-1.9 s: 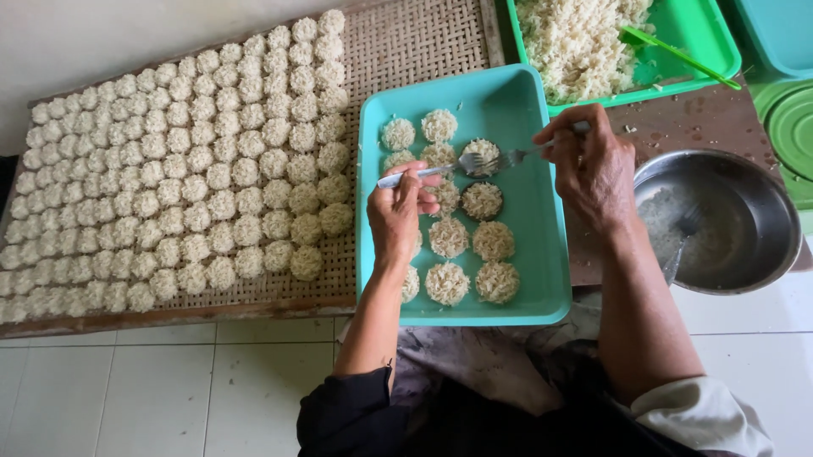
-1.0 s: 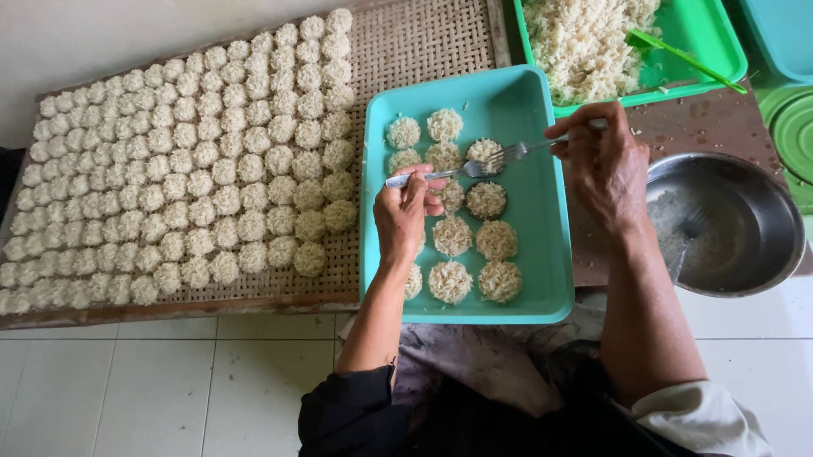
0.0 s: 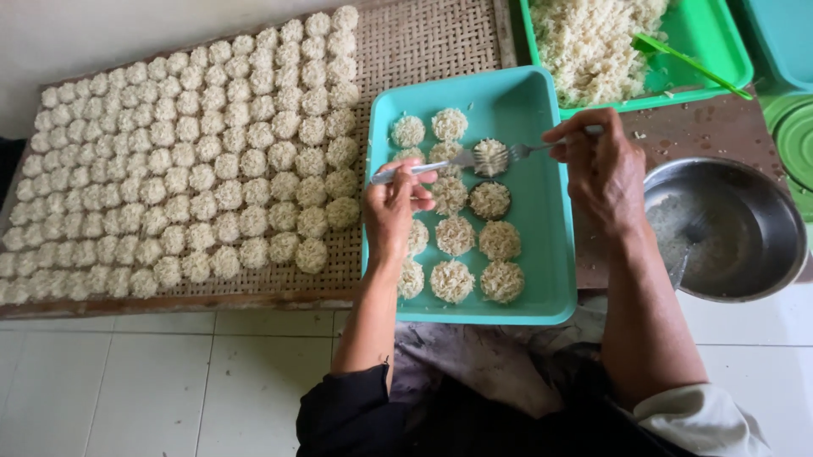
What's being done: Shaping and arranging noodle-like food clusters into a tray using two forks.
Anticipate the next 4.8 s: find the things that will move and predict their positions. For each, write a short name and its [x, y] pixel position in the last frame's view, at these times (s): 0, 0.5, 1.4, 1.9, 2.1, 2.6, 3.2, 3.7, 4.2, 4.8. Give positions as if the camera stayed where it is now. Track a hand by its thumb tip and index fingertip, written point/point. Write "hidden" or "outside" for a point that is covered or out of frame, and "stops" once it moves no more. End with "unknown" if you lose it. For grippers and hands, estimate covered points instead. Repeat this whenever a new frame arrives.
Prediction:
shiny metal fork: [426, 168] [415, 168] [429, 163] [438, 158] [442, 159] [438, 158] [432, 171] [425, 175] [427, 174] [408, 168]
metal fork: [549, 145] [516, 149] [530, 136] [525, 139] [542, 131] [547, 136] [547, 142] [538, 146] [518, 150] [513, 153]
left hand: [407, 168]/[419, 159] [390, 171]/[403, 161] [413, 163]/[425, 156] [422, 156]/[432, 151] [421, 158]/[432, 152] [419, 156]/[431, 151] [414, 172]/[425, 165] [408, 174]/[418, 167] [408, 175]/[419, 168] [384, 172]/[396, 163]
right hand: [573, 135]/[562, 134] [535, 144]/[525, 142] [566, 121]/[559, 123] [549, 130]/[539, 130] [565, 124]/[557, 124] [569, 128]/[557, 128] [576, 130]/[569, 131] [568, 131]/[571, 129] [541, 141]/[537, 145] [536, 146]/[532, 148]

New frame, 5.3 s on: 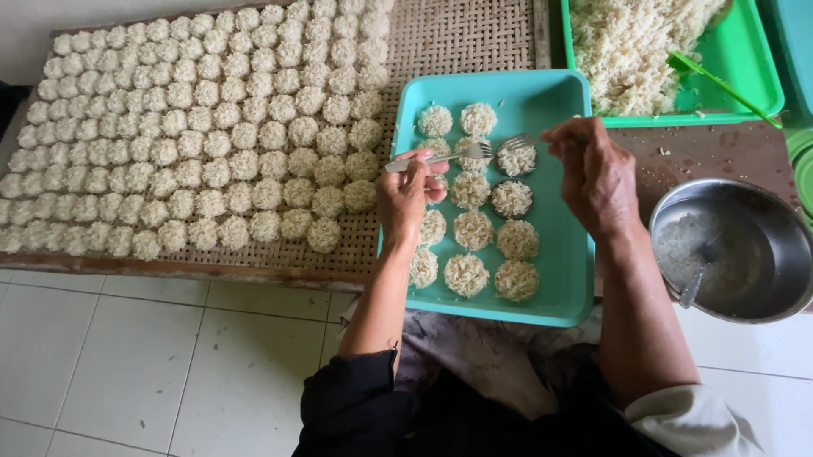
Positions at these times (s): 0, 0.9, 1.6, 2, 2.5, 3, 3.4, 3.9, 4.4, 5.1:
shiny metal fork: [440, 159] [456, 153] [461, 160] [467, 161] [464, 161] [456, 166] [449, 158] [448, 159] [454, 163] [443, 157]
metal fork: [544, 140] [568, 143] [576, 149] [589, 148] [595, 146] [567, 152] [574, 145] [573, 141] [563, 154] [547, 141]
left hand: [420, 160]/[429, 152] [437, 150]/[449, 143] [445, 158]/[455, 152] [453, 159]/[462, 152] [446, 158]/[456, 151] [439, 163]/[449, 156] [434, 156]/[445, 150] [433, 156]/[445, 150] [436, 161]/[446, 155] [425, 158]/[437, 151]
right hand: [562, 136]/[558, 138] [597, 136]/[594, 137] [609, 143]/[610, 137] [615, 134]/[616, 133] [620, 141]/[629, 134] [597, 142]/[597, 141] [602, 140]/[603, 138] [610, 141]/[613, 133] [590, 148]/[591, 140] [568, 138]/[562, 141]

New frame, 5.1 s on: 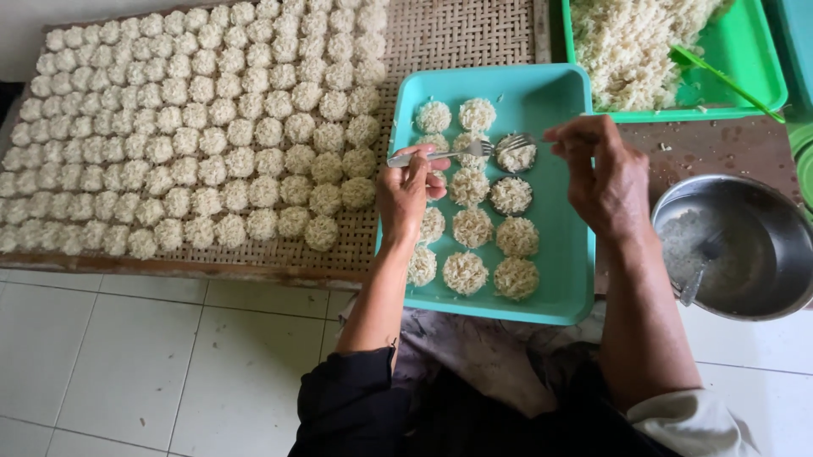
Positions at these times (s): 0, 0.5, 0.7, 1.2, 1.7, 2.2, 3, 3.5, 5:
shiny metal fork: [440, 155] [448, 161] [450, 161] [452, 159] [464, 163] [439, 154] [412, 154] [407, 164] [374, 156]
metal fork: [546, 138] [553, 144] [577, 143] [565, 146] [577, 149] [555, 154] [552, 142] [417, 179] [358, 172]
left hand: [422, 156]/[433, 148] [431, 160]/[442, 153] [433, 159]/[444, 153] [438, 157]/[448, 150] [451, 159]/[460, 153] [417, 153]/[428, 145] [393, 158]/[407, 149] [438, 191]/[421, 150] [362, 163]/[374, 156]
right hand: [567, 135]/[561, 138] [575, 140]/[571, 140] [602, 136]/[602, 134] [591, 141]/[595, 133] [606, 135]/[607, 133] [578, 144]/[570, 148] [582, 132]/[587, 130] [442, 193]/[414, 180] [503, 205]/[520, 168]

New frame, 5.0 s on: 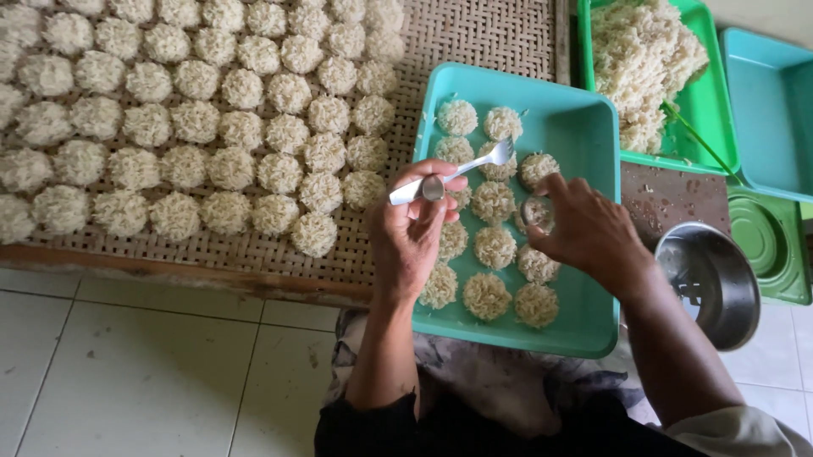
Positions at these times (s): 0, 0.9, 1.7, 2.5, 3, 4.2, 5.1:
shiny metal fork: [455, 173] [457, 170] [473, 177] [471, 177] [454, 176] [461, 169] [461, 178]
metal fork: [429, 188] [428, 186] [431, 187] [429, 188] [413, 190] [429, 182] [428, 188]
dark ring mold: [539, 213] [539, 134] [544, 129] stops
green plastic spatula: [696, 137] [696, 137] [696, 137] [696, 137] [696, 137] [725, 68] [714, 87]
left hand: [439, 179]/[453, 172] [440, 176]/[454, 169] [456, 182]/[461, 173] [453, 184]/[458, 173] [439, 185]/[438, 174] [447, 179]/[449, 171] [445, 187]/[449, 177]
right hand: [527, 230]/[543, 194] [548, 133]/[548, 114] [713, 274]/[699, 257] [722, 356]/[692, 337] [722, 148]/[730, 117] [710, 87]/[720, 80] [704, 111]/[721, 108]

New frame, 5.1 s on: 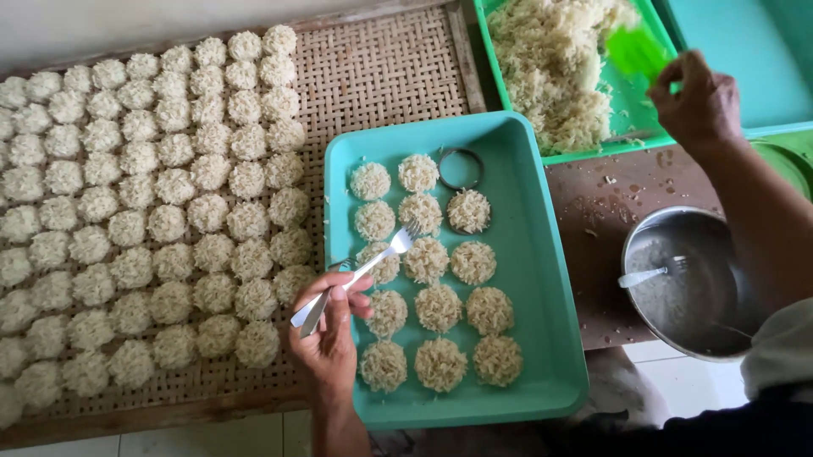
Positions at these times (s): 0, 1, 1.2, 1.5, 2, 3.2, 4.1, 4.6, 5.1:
shiny metal fork: [358, 274] [363, 278] [363, 281] [363, 280] [362, 280] [353, 287] stops
metal fork: [323, 298] [331, 305] [331, 307] [332, 306] [332, 307] stops
green plastic spatula: [650, 66] hidden hidden hidden hidden [595, 127] stops
clump of sticky rice: hidden hidden hidden [579, 92] [614, 74] [477, 170] [474, 171] [461, 179] [438, 184]
right hand: [652, 89]/[668, 83] [571, 94]/[577, 61] [571, 106]/[580, 76] [576, 107]/[572, 78] [618, 76]/[625, 58] [488, 171]/[461, 165] [486, 154]/[480, 138] [475, 147]/[472, 156] [469, 153]/[465, 149]

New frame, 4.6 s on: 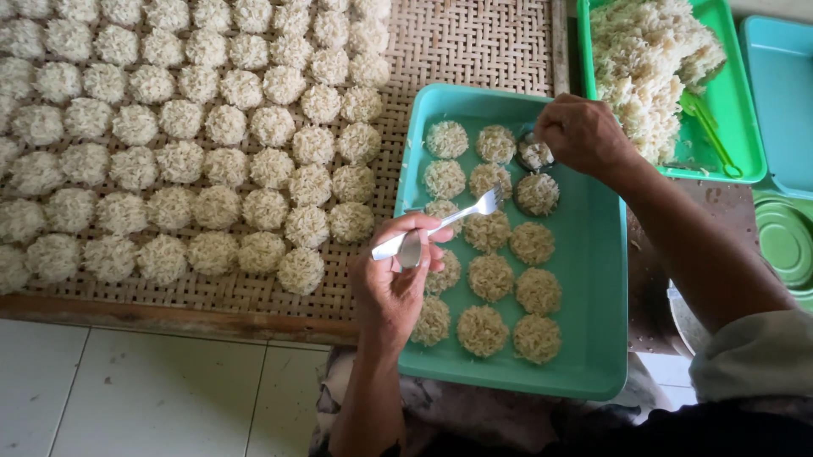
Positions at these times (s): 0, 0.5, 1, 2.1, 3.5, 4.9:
left hand: [424, 230]/[439, 225] [425, 231]/[439, 226] [436, 240]/[435, 218] [436, 236]/[435, 215] [436, 244]/[436, 220] [429, 230]/[441, 220]
right hand: [547, 128]/[542, 137] [542, 132]/[540, 127] [616, 90]/[604, 88] [700, 88]/[711, 79] [569, 134]/[572, 129] [574, 124]/[583, 120]

